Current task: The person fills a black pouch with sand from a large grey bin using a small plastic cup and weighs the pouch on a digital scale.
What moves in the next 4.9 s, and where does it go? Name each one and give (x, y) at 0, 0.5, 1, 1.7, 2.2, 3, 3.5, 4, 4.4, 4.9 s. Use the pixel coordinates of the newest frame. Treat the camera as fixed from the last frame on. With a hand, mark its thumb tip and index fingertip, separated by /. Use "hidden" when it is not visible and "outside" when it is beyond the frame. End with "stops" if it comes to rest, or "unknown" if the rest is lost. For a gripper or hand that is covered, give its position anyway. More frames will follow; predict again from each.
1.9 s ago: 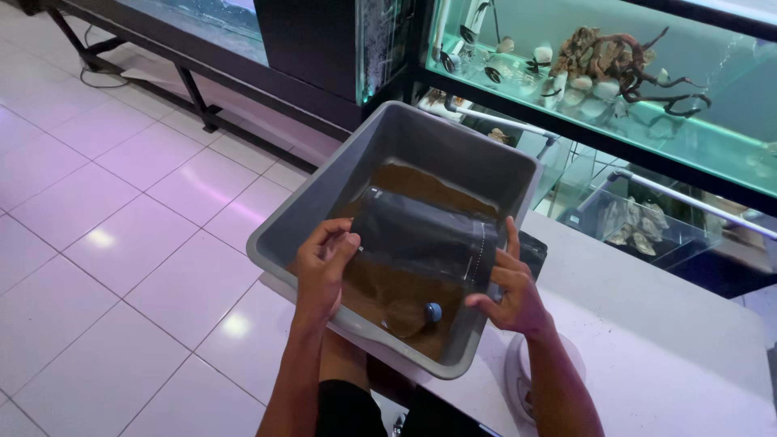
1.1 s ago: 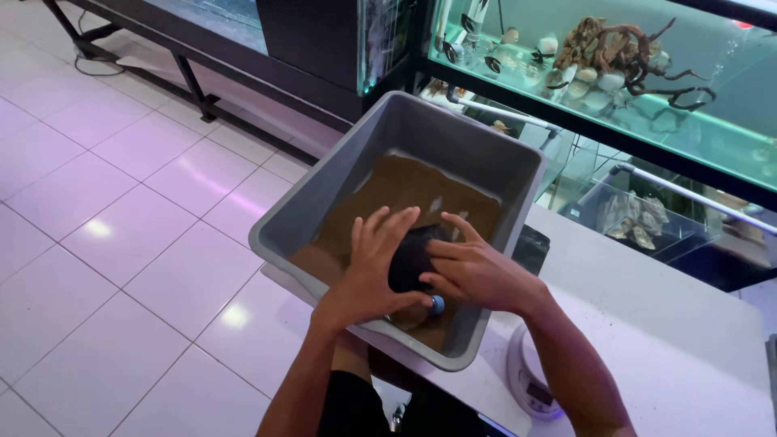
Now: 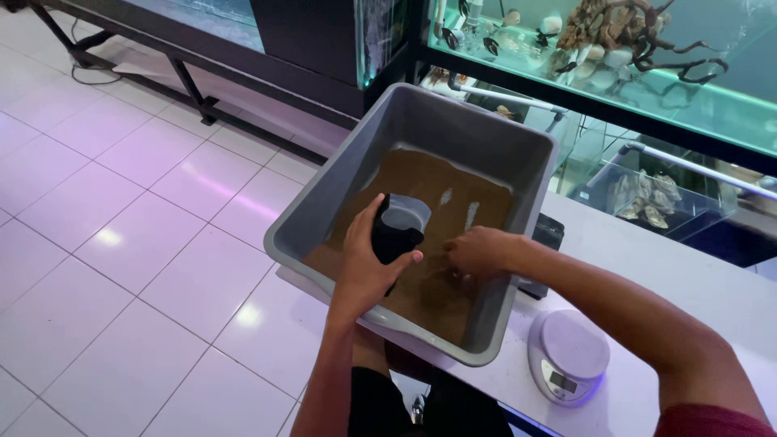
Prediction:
clear plastic bottle scoop with blue cap: (454, 273) (484, 197) (455, 183) (420, 263) (468, 202) (458, 164) (438, 285) (477, 205) (448, 199) (460, 240)
left hand: (421, 257)/(380, 196) (429, 267)/(399, 201) (427, 269)/(399, 203) (405, 246)/(364, 192) (413, 252)/(378, 193) (423, 265)/(387, 198) (422, 262)/(384, 196) (424, 263)/(385, 197) stops
right hand: (466, 281)/(466, 267) (515, 206)/(498, 180) (496, 197)/(463, 168) (426, 281)/(421, 268) (486, 211)/(476, 188) (490, 178)/(471, 154) (448, 306)/(437, 293) (504, 217)/(496, 190) (481, 211)/(464, 183) (478, 232)/(469, 235)

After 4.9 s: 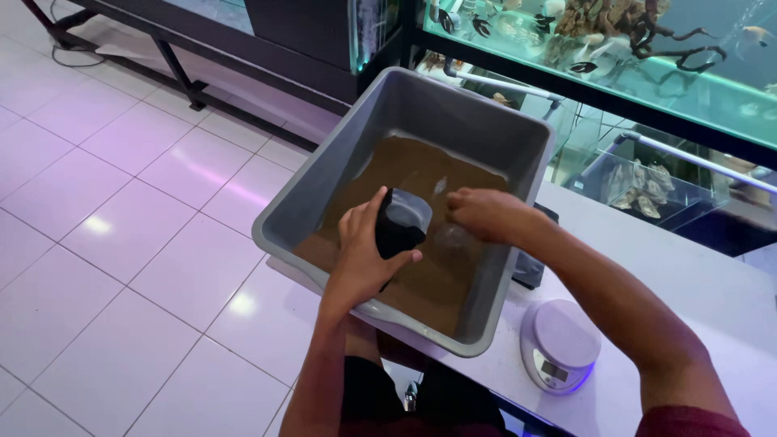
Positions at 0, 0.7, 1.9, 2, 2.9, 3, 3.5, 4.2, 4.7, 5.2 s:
clear plastic bottle scoop with blue cap: (455, 231) (477, 202) (429, 274) (439, 273) (444, 173) (454, 170) (443, 254) (475, 188) (450, 164) (447, 271)
right hand: (473, 222)/(465, 225) (500, 206)/(491, 185) (444, 297)/(433, 284) (454, 292)/(442, 278) (480, 190)/(454, 167) (488, 186)/(462, 162) (465, 274)/(445, 263) (500, 192)/(490, 170) (487, 174)/(463, 155) (459, 282)/(441, 283)

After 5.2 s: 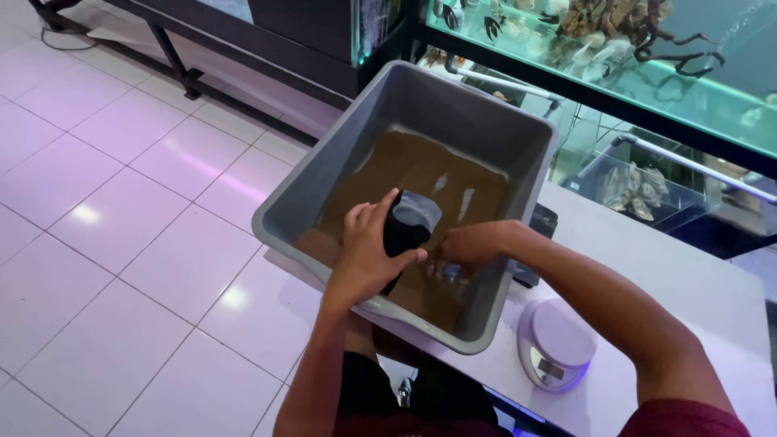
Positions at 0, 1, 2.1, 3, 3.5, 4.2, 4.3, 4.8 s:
black stand-up pouch: (408, 231) (410, 236) (407, 229) (398, 220) (395, 218) (402, 230) (401, 229) (378, 208)
clear plastic bottle scoop with blue cap: (449, 269) (444, 197) (474, 218) (445, 195) (441, 271) (440, 180) (439, 179) (412, 213)
left hand: (427, 257)/(394, 191) (431, 257)/(400, 194) (425, 249)/(392, 192) (411, 238)/(381, 188) (406, 233)/(378, 186) (421, 248)/(390, 191) (418, 246)/(388, 191) (393, 222)/(356, 179)
right hand: (461, 281)/(443, 281) (482, 207)/(456, 182) (493, 219)/(481, 204) (470, 207)/(453, 191) (451, 284)/(448, 276) (479, 191)/(459, 157) (476, 192)/(452, 160) (431, 223)/(410, 212)

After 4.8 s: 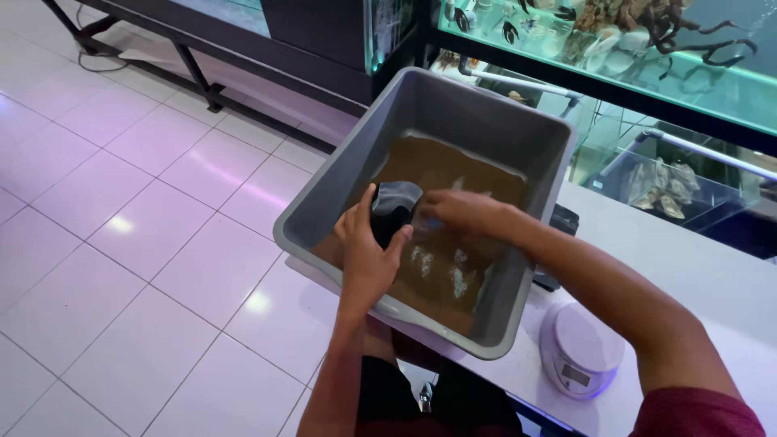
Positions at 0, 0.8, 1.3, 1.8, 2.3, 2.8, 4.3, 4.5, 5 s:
black stand-up pouch: (392, 215) (413, 226) (406, 220) (359, 194) (367, 203) (419, 227) (417, 233) (420, 238) (421, 240)
clear plastic bottle scoop with blue cap: (427, 218) (487, 178) (442, 165) (398, 210) (434, 254) (469, 167) (483, 198) (484, 170) (478, 170)
left hand: (408, 229)/(370, 187) (430, 248)/(396, 195) (420, 234)/(388, 190) (374, 198)/(337, 162) (382, 213)/(348, 172) (432, 246)/(406, 196) (423, 251)/(403, 203) (429, 260)/(410, 208) (428, 259)/(410, 210)
right hand: (447, 228)/(425, 217) (518, 184)/(504, 154) (477, 180)/(457, 155) (413, 216)/(398, 202) (450, 259)/(447, 258) (503, 170)/(482, 136) (507, 202)/(496, 181) (510, 181)/(490, 148) (511, 176)/(484, 160)

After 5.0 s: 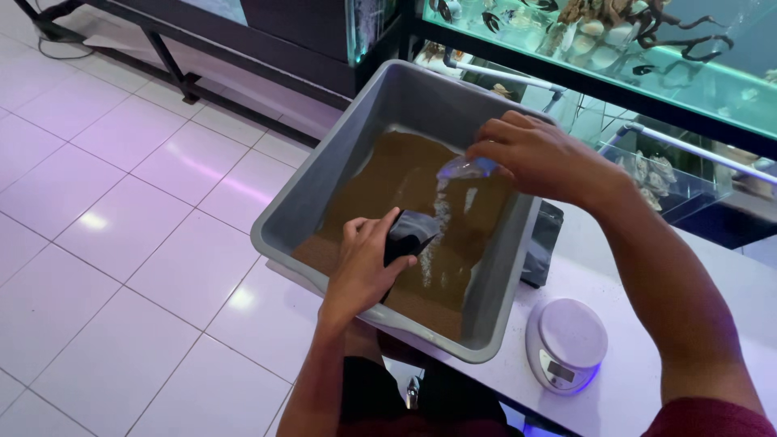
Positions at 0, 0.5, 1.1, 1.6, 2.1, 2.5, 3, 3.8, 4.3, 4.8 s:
clear plastic bottle scoop with blue cap: (466, 169) (486, 177) (480, 177) (457, 227) (456, 262) (472, 191) (458, 174) (469, 241) (445, 198) (445, 216)
right hand: (500, 176)/(472, 158) (499, 183)/(492, 178) (492, 174)/(481, 164) (484, 234)/(463, 223) (465, 273)/(461, 265) (500, 190)/(489, 164) (488, 186)/(467, 157) (487, 247)/(477, 230) (475, 198)/(456, 166) (471, 220)/(459, 204)

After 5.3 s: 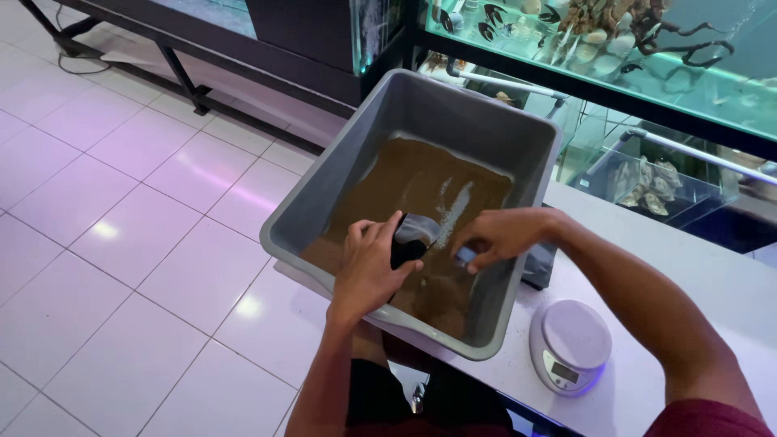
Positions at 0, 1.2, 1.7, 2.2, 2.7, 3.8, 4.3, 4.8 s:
black stand-up pouch: (412, 244) (411, 243) (411, 241) (412, 242) (404, 244) (423, 267) (424, 247) (559, 246)
clear plastic bottle scoop with blue cap: (455, 263) (446, 288) (480, 215) (450, 189) (439, 250) (451, 282) hidden hidden
left hand: (422, 265)/(399, 214) (421, 264)/(398, 213) (421, 265)/(398, 214) (422, 266)/(398, 212) (420, 264)/(394, 207) (432, 280)/(415, 224) (403, 235)/(403, 233) (525, 224)/(524, 217)
right hand: (466, 270)/(462, 264) (459, 306)/(449, 299) (502, 208)/(487, 196) (473, 209)/(462, 182) (446, 274)/(440, 237) (445, 258)/(458, 266) (459, 233)/(465, 243) (599, 251)/(589, 240)

